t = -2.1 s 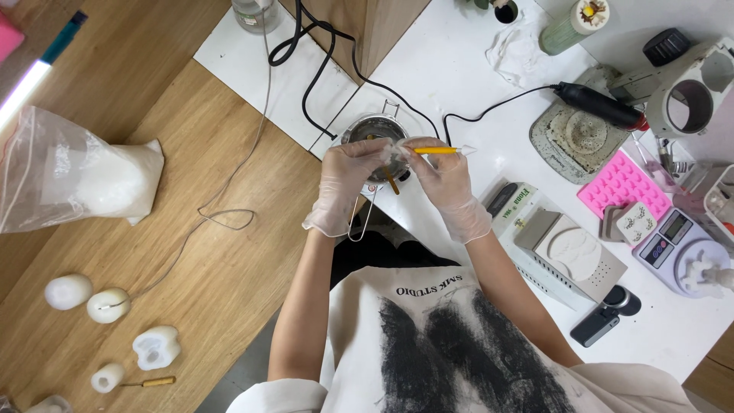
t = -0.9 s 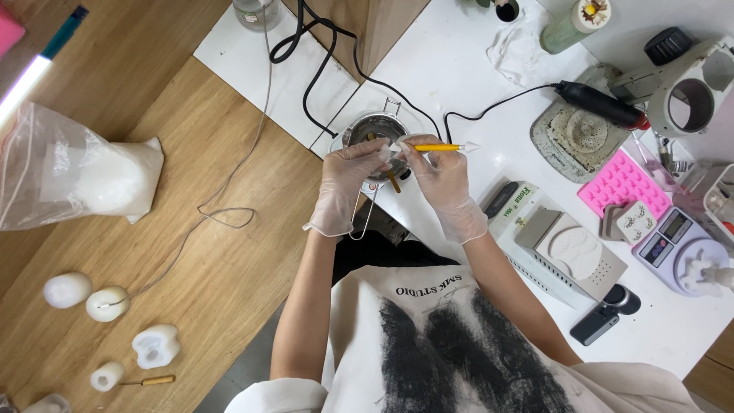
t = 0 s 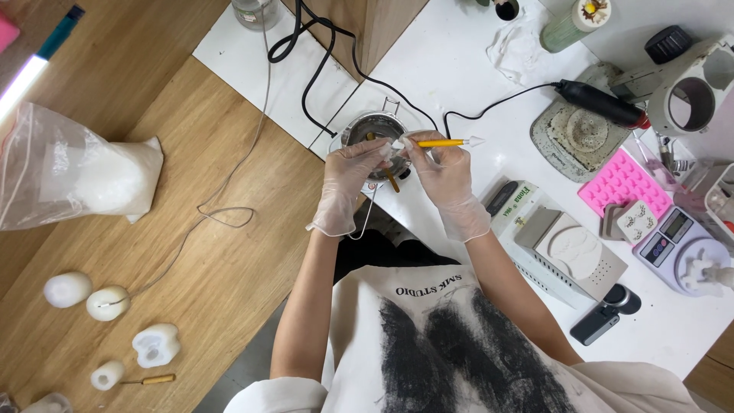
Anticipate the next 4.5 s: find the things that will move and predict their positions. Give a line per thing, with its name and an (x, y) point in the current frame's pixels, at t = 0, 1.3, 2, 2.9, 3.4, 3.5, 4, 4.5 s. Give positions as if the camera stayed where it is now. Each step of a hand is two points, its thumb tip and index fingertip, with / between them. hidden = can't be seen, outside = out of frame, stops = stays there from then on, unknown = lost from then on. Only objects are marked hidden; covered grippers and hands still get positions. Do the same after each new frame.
right hand: (408, 144)/(405, 140) (403, 151)/(402, 146) (404, 148)/(403, 143) (407, 141)/(413, 150) (405, 140)/(412, 154) (404, 142)/(410, 154) (398, 131)/(407, 151) (398, 133)/(406, 154)

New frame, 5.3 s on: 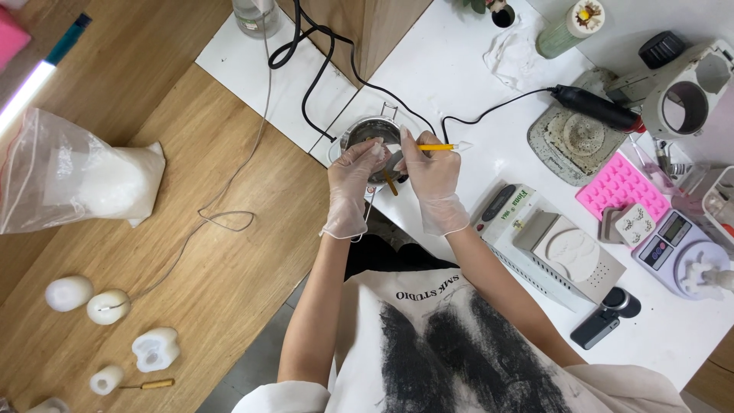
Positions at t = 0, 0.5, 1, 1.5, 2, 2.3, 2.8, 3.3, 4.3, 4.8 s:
yellow-handled sculpting tool: (429, 147) (425, 158) (425, 158) (426, 161) (427, 162) (427, 163) (427, 163) (426, 166) stops
right hand: (402, 133)/(406, 157) (398, 141)/(407, 167) (400, 141)/(409, 167) (401, 146)/(406, 166) (403, 144)/(404, 168) (401, 143)/(402, 170) (403, 143)/(403, 169) (399, 151)/(403, 173) (397, 152)/(410, 173) (399, 155)/(411, 168)

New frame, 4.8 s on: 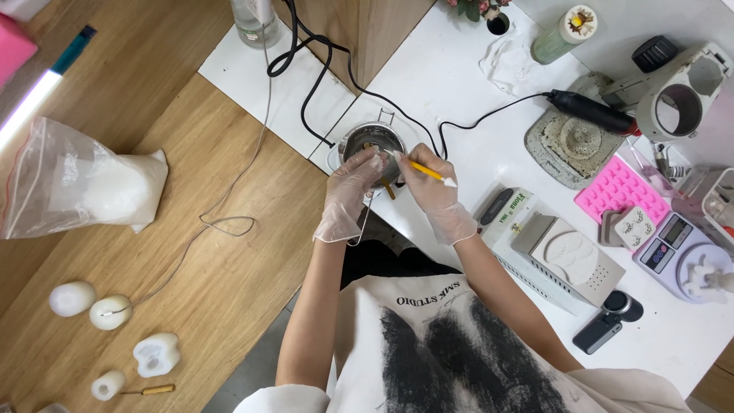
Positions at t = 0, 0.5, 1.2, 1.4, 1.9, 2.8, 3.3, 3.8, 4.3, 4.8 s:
yellow-handled sculpting tool: (421, 169) (420, 170) (421, 160) (426, 156) (420, 165) (429, 171) (426, 172) (426, 172) (437, 193) (429, 197)
small white wax piece: (380, 157) (377, 158) (379, 161) (378, 160) (377, 157) (378, 156) (382, 158) (384, 159) (384, 162) (408, 166)
left hand: (376, 161)/(375, 150) (376, 160)/(374, 149) (380, 162)/(378, 150) (378, 161)/(376, 149) (376, 157)/(374, 143) (372, 155)/(379, 148) (380, 163)/(381, 150) (380, 161)/(383, 150) (363, 149)/(385, 146) (396, 165)/(408, 151)
right hand: (398, 158)/(410, 171) (395, 161)/(407, 175) (396, 151)/(398, 163) (401, 149)/(409, 165) (396, 156)/(402, 166) (402, 154)/(413, 174) (405, 160)/(412, 169) (402, 162)/(406, 166) (424, 166)/(417, 154) (411, 180)/(411, 177)

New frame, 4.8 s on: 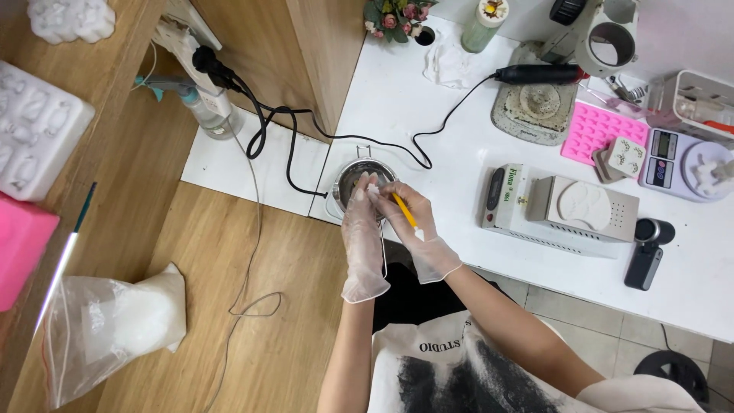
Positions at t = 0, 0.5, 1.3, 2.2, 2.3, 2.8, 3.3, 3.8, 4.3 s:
yellow-handled sculpting tool: (403, 208) (404, 219) (498, 192) (578, 173) (579, 174) (580, 177) (592, 175) (595, 174) (597, 168)
small white wax piece: (372, 189) (372, 200) (459, 166) (557, 131) (561, 132) (564, 134) stops
left hand: (359, 193)/(367, 175) (373, 204)/(368, 195) (454, 173)/(452, 163) (553, 132)/(554, 126) (557, 131)/(560, 125) (559, 134)/(560, 133) (569, 135)/(562, 134) stops
right hand: (380, 200)/(380, 197) (378, 213)/(384, 205) (469, 177)/(464, 170) (564, 144)/(562, 134) (566, 146)/(567, 138) (568, 148)/(568, 140) (573, 149)/(568, 142) (576, 149)/(567, 143) (580, 147)/(571, 139)

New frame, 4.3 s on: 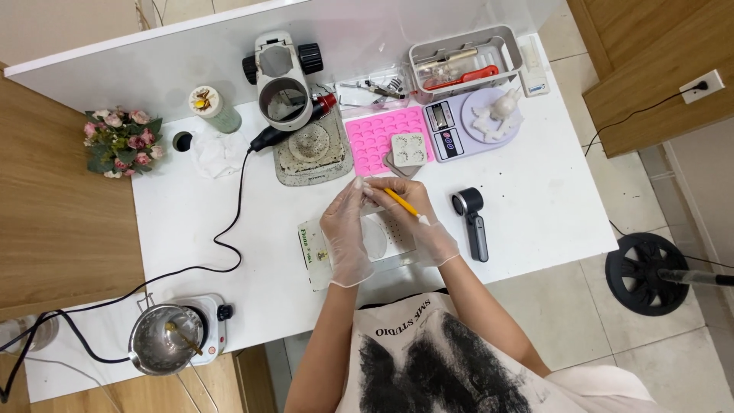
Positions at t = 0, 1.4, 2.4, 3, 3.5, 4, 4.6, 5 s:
yellow-handled sculpting tool: (400, 201) (452, 200) (430, 222) (411, 235) (378, 255) (385, 250) (452, 166) (437, 176)
small white wax piece: (362, 184) (388, 172) (374, 198) (356, 216) (324, 236) (329, 234) (423, 164) (416, 169)
left hand: (357, 183)/(359, 179) (368, 169)/(387, 164) (363, 200)/(372, 197) (347, 220)/(351, 215) (314, 240)/(318, 234) (262, 250)/(305, 239) (258, 242)/(285, 236) (285, 245)/(294, 241)
right hand: (373, 193)/(367, 185) (408, 175)/(402, 168) (390, 201)/(385, 197) (368, 220)/(366, 217) (334, 241)/(334, 233) (340, 234)/(340, 232) (431, 162)/(431, 162) (418, 172)/(422, 170)

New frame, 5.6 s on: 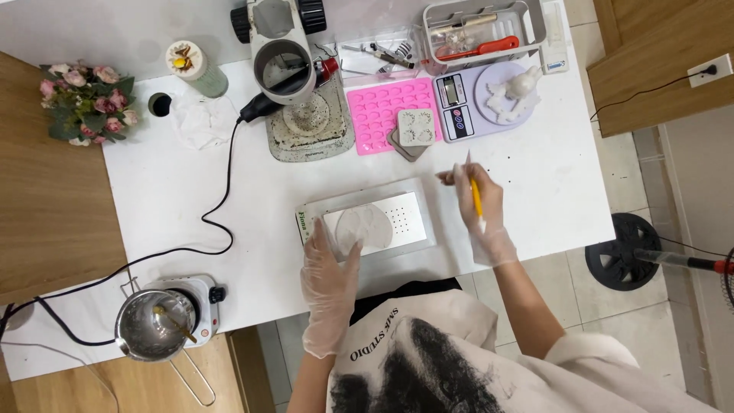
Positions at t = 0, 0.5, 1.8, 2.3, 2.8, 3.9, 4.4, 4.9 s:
yellow-handled sculpting tool: (475, 195) (398, 249) (421, 265) (444, 221) (482, 190) (410, 231) (368, 248) (241, 334)
round white silicone mold: (364, 229) (363, 233) (362, 246) (369, 220) (383, 214) (393, 256) stops
small white wax piece: hidden hidden hidden hidden (425, 164) (354, 201) (292, 265) (210, 351)
left hand: (359, 244)/(314, 218) (367, 241)/(332, 218) (369, 235)/(356, 211) (377, 218)/(359, 194) (387, 206)/(369, 191) (339, 203)/(341, 191) (289, 268)/(276, 244) (207, 352)/(217, 336)
right hand: (456, 169)/(451, 177) (384, 253)/(395, 238) (387, 248)/(412, 244) (415, 197)/(428, 203) (443, 166)/(459, 176) (379, 214)/(396, 220) (330, 241)/(349, 243) (210, 349)/(229, 339)

